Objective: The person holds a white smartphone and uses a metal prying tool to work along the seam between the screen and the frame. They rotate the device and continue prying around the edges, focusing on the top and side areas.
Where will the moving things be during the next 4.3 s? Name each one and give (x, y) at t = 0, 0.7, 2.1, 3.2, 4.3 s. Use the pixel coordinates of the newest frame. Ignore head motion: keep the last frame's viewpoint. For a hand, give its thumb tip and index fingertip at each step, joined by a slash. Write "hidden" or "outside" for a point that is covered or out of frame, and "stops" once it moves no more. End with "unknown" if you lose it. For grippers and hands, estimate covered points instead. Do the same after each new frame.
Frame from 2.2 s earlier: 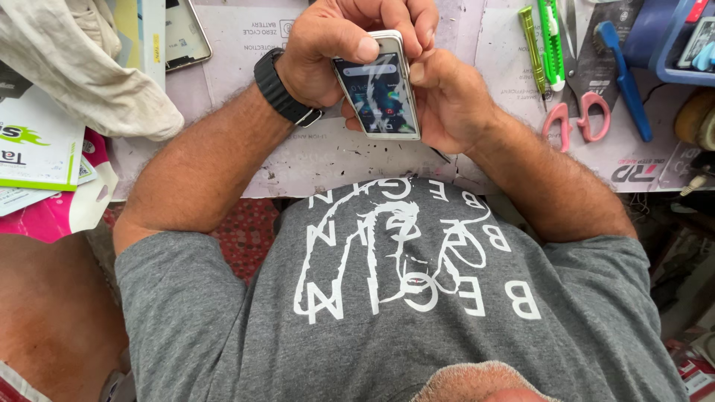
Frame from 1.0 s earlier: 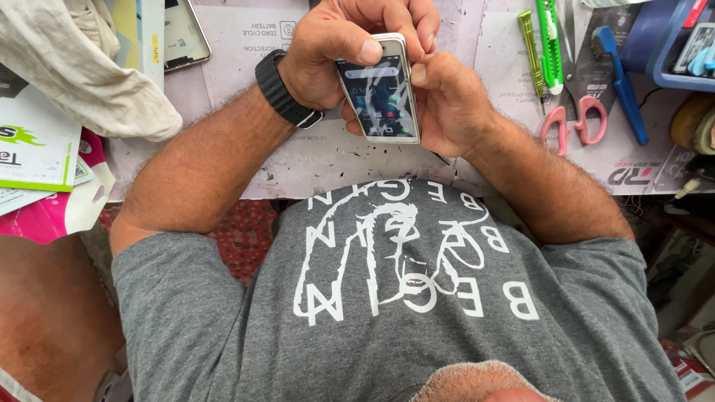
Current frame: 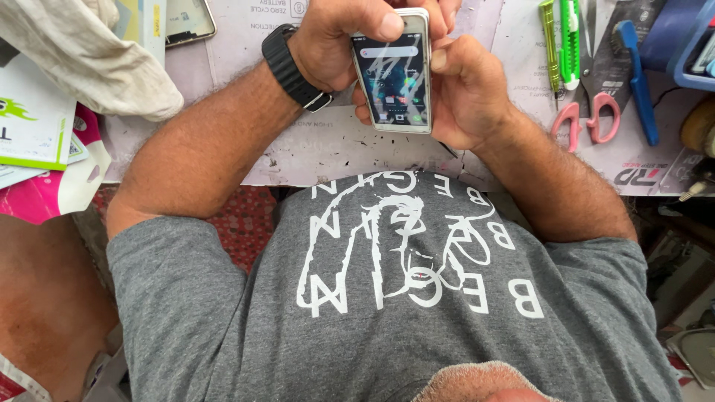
white smartphone: (394, 73) (395, 78) (396, 79) (394, 75) (396, 49)
left hand: (388, 32)/(433, 35) (393, 42)/(429, 48) (395, 40)/(398, 39) (391, 33)/(400, 39) outside/(412, 14)
right hand: (435, 56)/(375, 66) (439, 53)/(372, 71) (438, 42)/(373, 68) (434, 51)/(371, 70) (461, 55)/(383, 37)

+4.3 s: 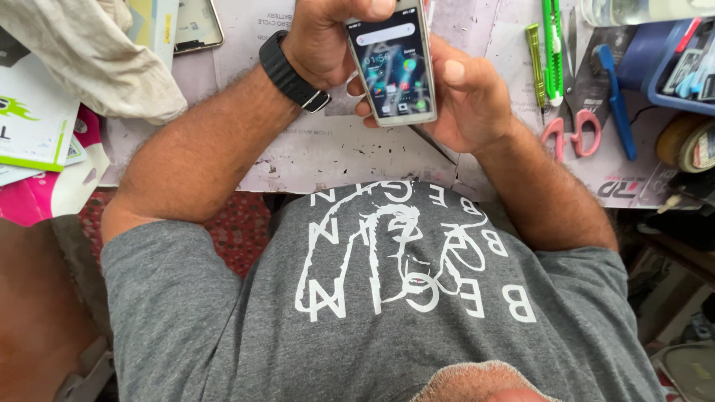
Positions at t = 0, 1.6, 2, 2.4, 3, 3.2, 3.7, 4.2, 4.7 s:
white smartphone: (392, 59) (435, 29) (432, 34) (418, 43) (406, 45) (405, 45) (405, 55) (406, 61) (403, 48)
left hand: (379, 5)/(407, 27) outside outside outside/(393, 6) outside/(411, 3) outside/(410, 5) (401, 12)/(427, 17) (405, 9)/(427, 27) outside/(430, 14)
right hand: (453, 64)/(379, 49) (533, 7)/(427, 3) (524, 8)/(426, 2) (491, 25)/(407, 24) (453, 47)/(391, 44) (453, 48)/(391, 45) (450, 54)/(390, 57) (452, 58)/(386, 69) (397, 130)/(380, 79)

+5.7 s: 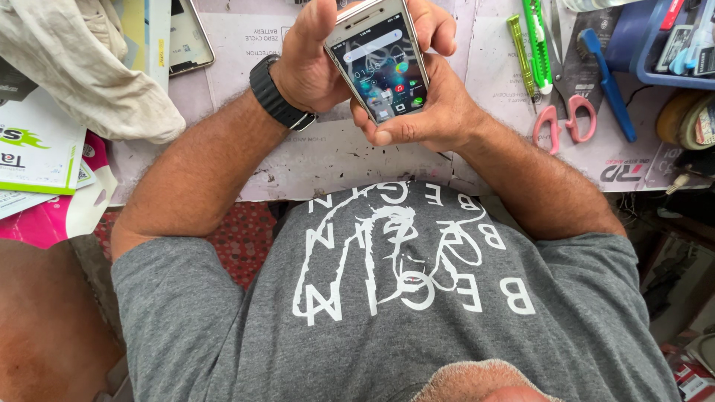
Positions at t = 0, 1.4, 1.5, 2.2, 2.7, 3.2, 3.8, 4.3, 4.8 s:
left hand: (306, 8)/(421, 46) (304, 1)/(419, 36) outside/(416, 37) (303, 13)/(409, 35) (309, 15)/(398, 43) (304, 19)/(407, 41) (304, 13)/(406, 39) (307, 4)/(407, 39) (304, 7)/(401, 6)
right hand: (376, 138)/(361, 86) (377, 131)/(356, 79) (377, 131)/(356, 79) (372, 133)/(354, 84) (368, 137)/(355, 81) (369, 133)/(354, 80) (369, 134)/(355, 83) (374, 127)/(356, 77) (380, 121)/(359, 85)

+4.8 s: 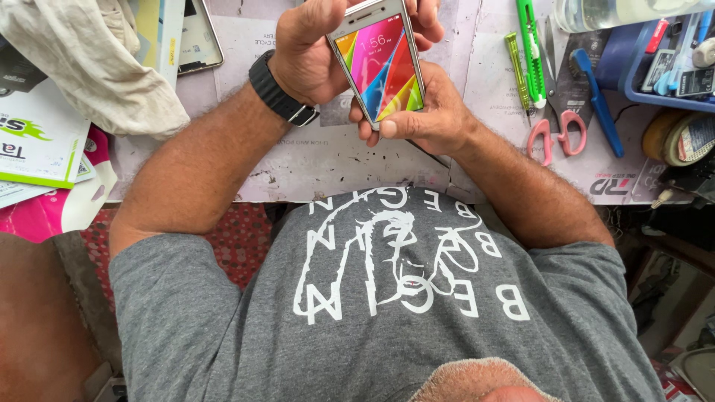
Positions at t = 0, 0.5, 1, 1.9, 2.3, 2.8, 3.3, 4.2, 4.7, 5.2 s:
white smartphone: (378, 61) (375, 70) (370, 71) (375, 64) (375, 65) (375, 63) (374, 68) (375, 66) (409, 54) (410, 47)
left hand: (321, 11)/(410, 15) (351, 40)/(393, 46) (350, 49)/(393, 43) (347, 51)/(393, 45) (349, 50)/(393, 46) (350, 48)/(401, 30) (353, 47)/(402, 37) (339, 20)/(397, 24) (343, 5)/(385, 49) (367, 6)/outside
right hand: (385, 125)/(365, 90) (374, 145)/(364, 115) (367, 144)/(363, 116) (371, 137)/(367, 106) (372, 137)/(367, 103) (372, 135)/(366, 100) (368, 144)/(366, 113) (388, 116)/(366, 92) (480, 35)/(390, 56) (433, 69)/(397, 41)

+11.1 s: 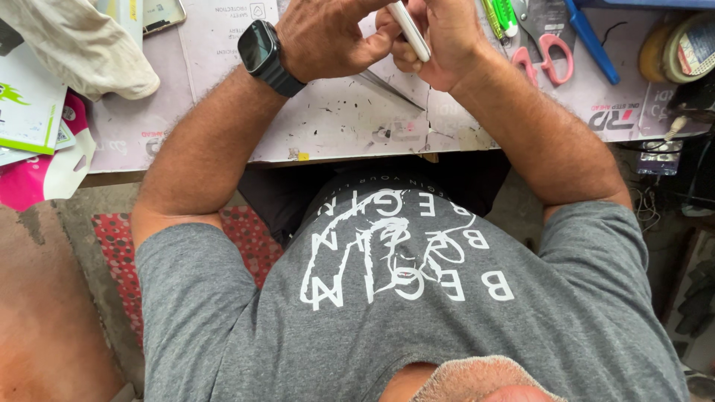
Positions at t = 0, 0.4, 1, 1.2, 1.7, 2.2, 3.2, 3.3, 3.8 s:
left hand: (384, 27)/(393, 10) (396, 10)/outside (390, 27)/(379, 25) (392, 36)/(374, 14) (399, 36)/(378, 13) (389, 30)/(371, 9) (387, 14)/outside (384, 14)/outside (387, 15)/outside
right hand: outside/(394, 25) (415, 33)/(361, 0) (413, 71)/(383, 14) (412, 66)/(380, 20) (413, 63)/(379, 23) (411, 57)/(376, 25) outside outside outside/(362, 8)

